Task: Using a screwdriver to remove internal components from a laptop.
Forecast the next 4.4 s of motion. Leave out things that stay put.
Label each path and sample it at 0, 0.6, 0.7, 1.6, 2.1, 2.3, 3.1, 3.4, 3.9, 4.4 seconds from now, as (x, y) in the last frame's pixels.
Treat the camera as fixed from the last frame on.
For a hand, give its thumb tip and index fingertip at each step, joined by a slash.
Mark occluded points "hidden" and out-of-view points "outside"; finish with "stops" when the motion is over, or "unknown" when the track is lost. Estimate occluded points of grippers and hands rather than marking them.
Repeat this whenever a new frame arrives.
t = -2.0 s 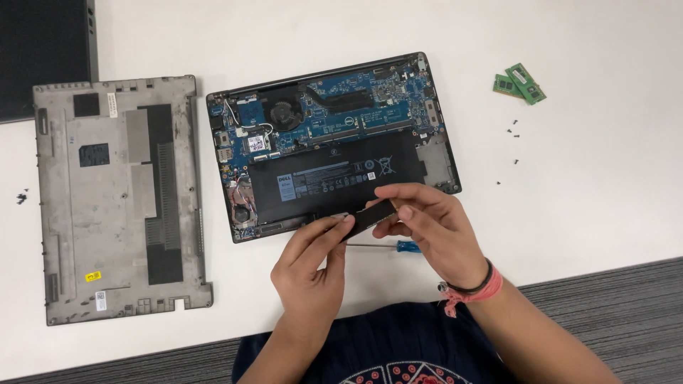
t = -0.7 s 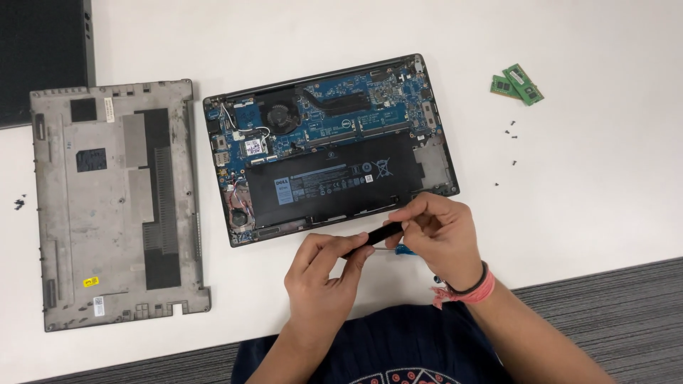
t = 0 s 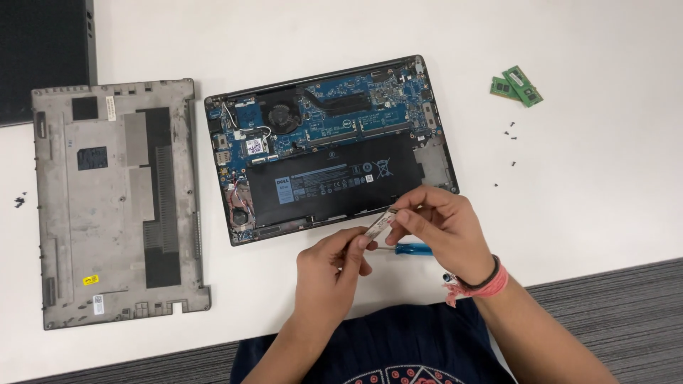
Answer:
M.2 SSD with white label: (379, 227) (372, 229) (362, 226) (268, 224) (260, 232) (261, 231) (278, 234) (365, 245) (468, 207) (455, 198)
blue-handled screwdriver: (391, 249) (391, 249) (391, 249) (391, 249) (391, 249) (391, 249) (391, 249) (391, 249) (403, 250) (404, 268)
left hand: (365, 239)/(370, 231) (358, 237)/(367, 243) (350, 235)/(362, 238) (269, 230)/(271, 221) (260, 239)/(260, 229) (261, 238)/(262, 229) (274, 245)/(275, 234) (356, 260)/(363, 245) (342, 247)/(347, 228) (341, 246)/(315, 210)
right hand: (403, 215)/(395, 212) (402, 217)/(388, 210) (416, 218)/(399, 198) (449, 196)/(437, 179) (471, 174)/(465, 156) (437, 195)/(446, 144) (532, 167)/(513, 180) (417, 238)/(404, 236) (472, 216)/(459, 206) (464, 221)/(463, 190)

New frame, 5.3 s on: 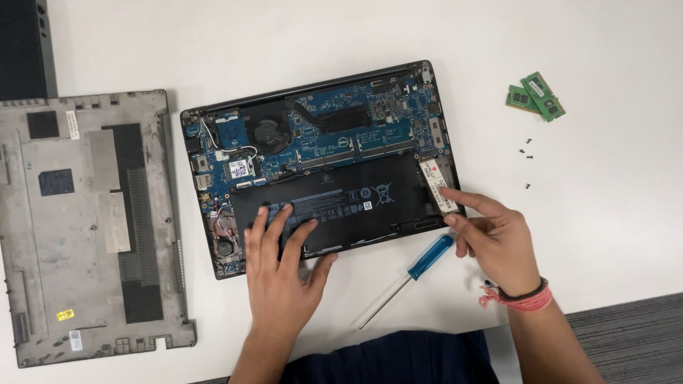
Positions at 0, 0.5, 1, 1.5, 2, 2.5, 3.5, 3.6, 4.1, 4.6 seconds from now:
left hand: (335, 256)/(312, 226) (335, 257)/(312, 226) (336, 259)/(313, 227) (335, 258)/(312, 226) (334, 257)/(311, 224) (381, 152)/(368, 101) (363, 98)/(365, 65) (363, 98)/(366, 64) (363, 108)/(368, 64) (360, 99)/(366, 64)
right hand: (448, 221)/(443, 196) (442, 222)/(440, 198) (448, 222)/(445, 205) (455, 223)/(449, 213) (447, 221)/(442, 200) (444, 217)/(445, 200) (445, 221)/(449, 205) (444, 221)/(448, 204) (447, 217)/(451, 201) (446, 219)/(445, 199)

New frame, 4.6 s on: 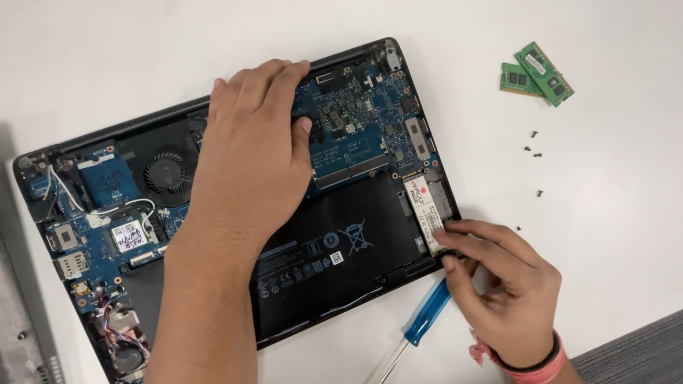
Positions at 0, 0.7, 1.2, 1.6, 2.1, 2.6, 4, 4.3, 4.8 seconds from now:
M.2 SSD with white label: (427, 213) (430, 212) (435, 212) (430, 207) (433, 202) (471, 190) (437, 214) stops
left hand: (303, 119)/(301, 66) (307, 122)/(300, 68) (307, 123)/(299, 69) (311, 124)/(299, 71) (317, 126)/(298, 73) stops
right hand: (447, 257)/(443, 233) (432, 255)/(445, 221) (436, 248)/(453, 213) (436, 245)/(449, 211) (437, 239)/(456, 198) (470, 215)/(486, 192) (435, 227)/(458, 210) (430, 230)/(451, 210) (428, 232)/(447, 214)

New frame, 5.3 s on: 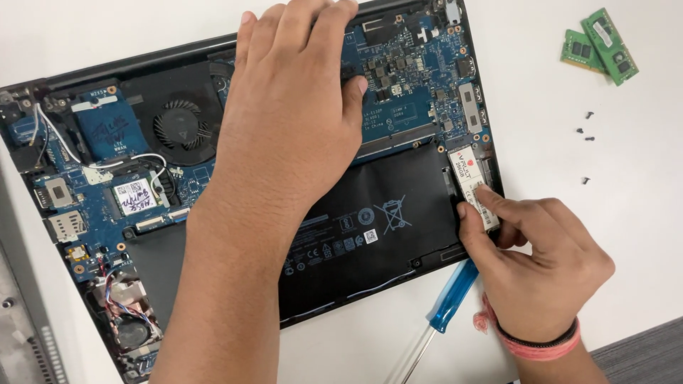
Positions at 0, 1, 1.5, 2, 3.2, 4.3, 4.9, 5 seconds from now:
left hand: (359, 79)/(348, 4) (387, 105)/(359, 16) (386, 103)/(365, 10) (387, 104)/(368, 18) (384, 104)/(356, 21) (375, 106)/(353, 26) stops
right hand: (466, 205)/(489, 186) (499, 222)/(494, 191) (499, 207)/(462, 202) (494, 221)/(463, 198) (497, 217)/(464, 192) (495, 202)/(464, 201) (495, 195)/(467, 200) (499, 195)/(469, 200)

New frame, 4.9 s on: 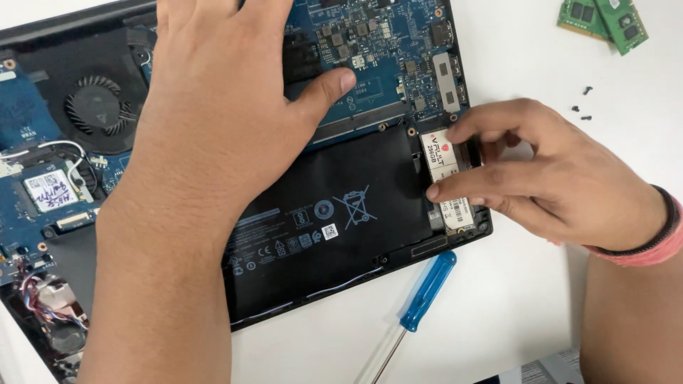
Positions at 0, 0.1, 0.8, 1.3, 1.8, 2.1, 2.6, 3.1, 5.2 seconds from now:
M.2 SSD with white label: (447, 181) (448, 181) (443, 177) (440, 180) (442, 180) (441, 180) (441, 184) (432, 185) (452, 186)
left hand: (342, 83)/outside (341, 82)/outside (343, 82)/outside (342, 85)/outside (339, 84)/outside (344, 82)/outside (338, 88)/outside (337, 90)/outside (331, 91)/(283, 18)
right hand: (480, 192)/(447, 197) (485, 192)/(450, 197) (491, 190)/(450, 190) (461, 242)/(440, 212) (455, 247)/(440, 209) (438, 228)/(435, 193) (448, 200)/(451, 156) (438, 199)/(438, 170) (490, 195)/(449, 210)

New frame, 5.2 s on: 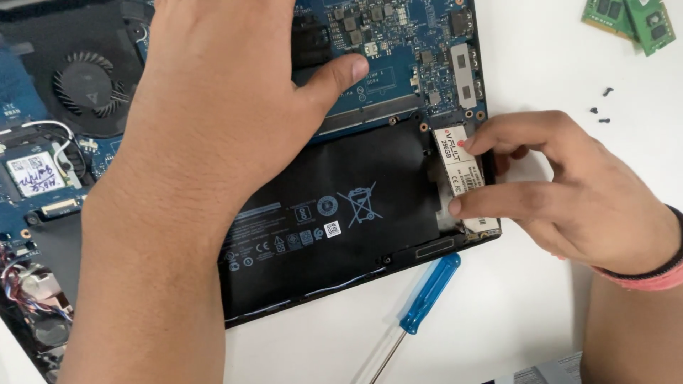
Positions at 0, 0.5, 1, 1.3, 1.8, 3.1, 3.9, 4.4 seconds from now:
M.2 SSD with white label: (466, 180) (465, 181) (460, 179) (465, 189) (529, 198) (480, 200) (474, 198) (460, 197)
right hand: (505, 192)/(463, 204) (510, 195)/(465, 207) (512, 201)/(463, 209) (511, 214)/(458, 217) (525, 255)/(520, 206) (482, 223)/(495, 188) (485, 249)/(505, 228) (468, 255)/(478, 236)

